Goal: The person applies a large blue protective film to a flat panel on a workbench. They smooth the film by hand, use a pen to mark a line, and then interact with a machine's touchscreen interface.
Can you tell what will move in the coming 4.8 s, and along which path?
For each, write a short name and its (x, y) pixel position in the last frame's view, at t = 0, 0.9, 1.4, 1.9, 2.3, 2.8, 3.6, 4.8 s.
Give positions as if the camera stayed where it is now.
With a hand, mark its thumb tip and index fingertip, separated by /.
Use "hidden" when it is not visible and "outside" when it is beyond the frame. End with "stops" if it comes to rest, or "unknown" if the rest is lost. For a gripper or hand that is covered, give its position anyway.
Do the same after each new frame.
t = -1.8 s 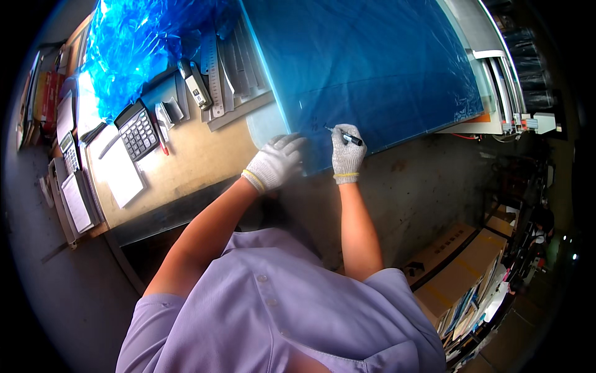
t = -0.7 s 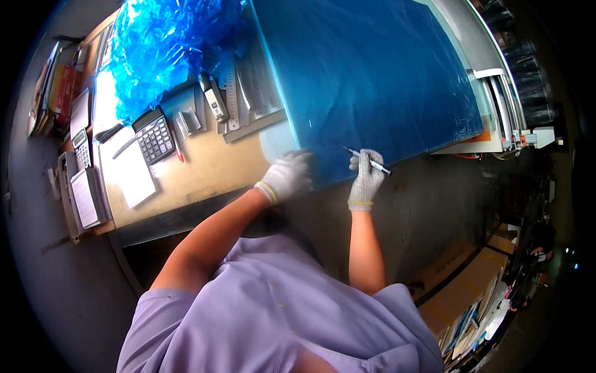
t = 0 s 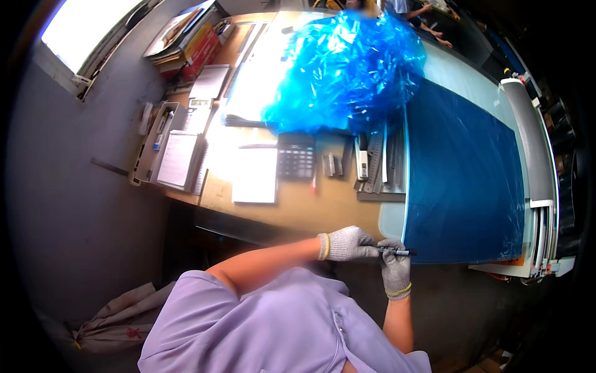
black marker pen: (393, 252) (310, 216) (327, 216) (349, 189) (348, 164) (329, 165) stops
large blue film-covered panel: (466, 177) (466, 177) (466, 177) (466, 177) (466, 177) (466, 177) (466, 177) (496, 196)
left hand: (372, 255)/(371, 248) (253, 208)/(248, 178) (250, 196)/(237, 171) (245, 192)/(233, 170) (245, 190)/(235, 169) (239, 184)/(229, 167) (373, 227)/(362, 230) (388, 175)/(381, 174)
right hand: (389, 250)/(383, 246) (320, 232)/(317, 233) (334, 232)/(332, 229) (351, 206)/(355, 197) (353, 175)/(356, 164) (342, 173)/(348, 166) (403, 337)/(404, 340) (506, 252)/(506, 254)

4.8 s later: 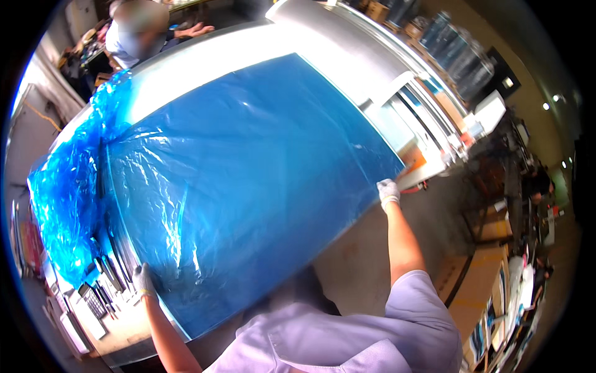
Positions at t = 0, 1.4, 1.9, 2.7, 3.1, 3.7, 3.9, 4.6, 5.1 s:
large blue film-covered panel: (256, 182) (260, 175) (261, 175) (273, 182) (263, 184) (256, 190) (254, 186) (209, 176) (209, 176)
left hand: (144, 262)/(144, 263) (130, 224)/(126, 233) (121, 208)/(118, 212) (127, 233)/(125, 238) (150, 278)/(144, 277) (142, 211)/(136, 211) (196, 203)/(192, 197) (307, 222)/(281, 199) (278, 227)/(260, 207)
right hand: (377, 184)/(379, 185) (371, 117)/(371, 116) (365, 107)/(365, 103) (377, 124)/(376, 124) (399, 163)/(397, 164) (397, 179)/(396, 179) (397, 183)/(399, 180) (276, 191)/(270, 200) (261, 189)/(258, 197)

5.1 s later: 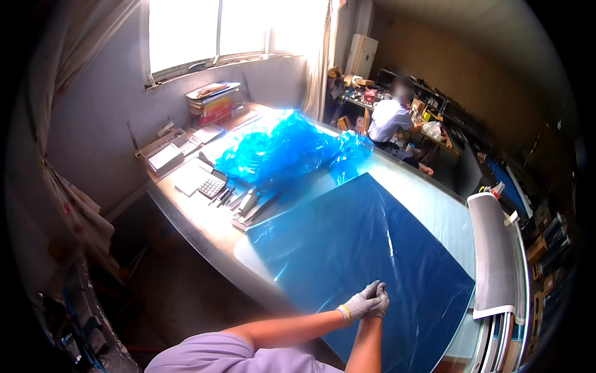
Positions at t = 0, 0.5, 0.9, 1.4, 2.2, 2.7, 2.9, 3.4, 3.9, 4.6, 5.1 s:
left hand: (380, 298)/(381, 284) (349, 294)/(394, 291) outside/(483, 347) unknown
right hand: (384, 283)/(379, 284) (414, 278)/(406, 285) (376, 302)/(371, 304) (374, 308)/(370, 309) (370, 308)/(366, 309) (311, 257)/(307, 259) (260, 220)/(255, 222) (218, 162)/(214, 162) (229, 168)/(226, 168) (193, 186)/(194, 186) (202, 203)/(212, 200)

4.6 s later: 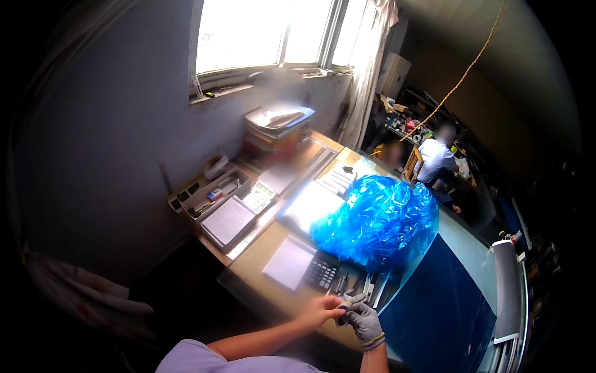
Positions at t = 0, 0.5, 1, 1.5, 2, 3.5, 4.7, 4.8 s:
large blue film-covered panel: (440, 312) (440, 312) (440, 312) (440, 312) (440, 312) (440, 312) (436, 336) (436, 336)
left hand: (344, 310)/(344, 307) (379, 320)/(375, 320) (427, 367)/(422, 359) outside (450, 370)/(456, 368) (496, 338)/(491, 338) outside outside
right hand: (350, 311)/(348, 309) (381, 335)/(381, 324) outside/(435, 372) outside (459, 362)/(457, 366) (494, 357)/(492, 361) outside outside

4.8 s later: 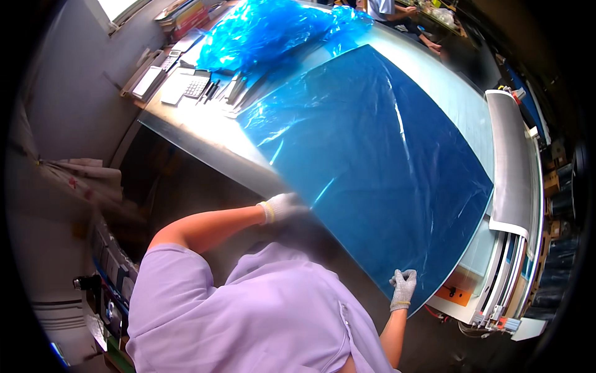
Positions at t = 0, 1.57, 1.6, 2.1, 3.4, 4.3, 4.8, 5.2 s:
large blue film-covered panel: (374, 168) (393, 191) (396, 193) (414, 162) (393, 168) stops
left hand: (307, 206)/(297, 207) (326, 226)/(326, 227) (327, 223)/(326, 224) (357, 125)/(359, 137) (265, 141)/(265, 142) (259, 142)/(260, 142) (260, 140)/(261, 142) (264, 138)/(264, 143)
right hand: (398, 270)/(402, 278) (428, 317)/(428, 313) (427, 317)/(427, 313) (370, 245)/(366, 236) (434, 285)/(436, 285) (439, 276)/(435, 276) (429, 276)/(430, 276) (438, 274)/(433, 279)

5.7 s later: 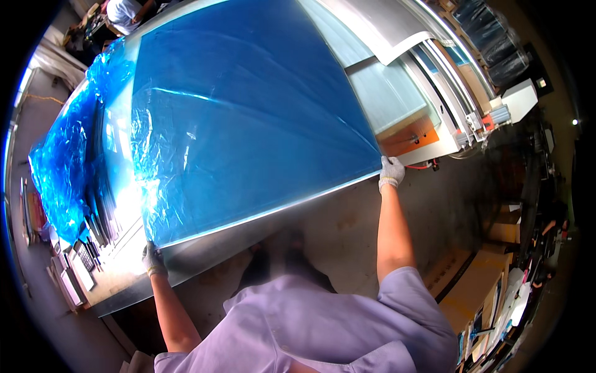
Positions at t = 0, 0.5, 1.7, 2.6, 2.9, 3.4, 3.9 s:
large blue film-covered panel: (247, 117) (234, 118) (204, 121) (202, 131) (217, 144) (228, 143) (256, 137)
left hand: (148, 241)/(152, 243) (151, 243)/(154, 242) (147, 187)/(142, 191) (180, 237)/(178, 236) (157, 242)/(156, 238) (147, 245)/(146, 252) (196, 240)/(196, 248)
right hand: (383, 157)/(385, 161) (384, 156)/(386, 159) (346, 198)/(344, 197) (266, 187)/(268, 183) (247, 243)/(246, 245) (272, 243)/(276, 243) (342, 212)/(347, 215)

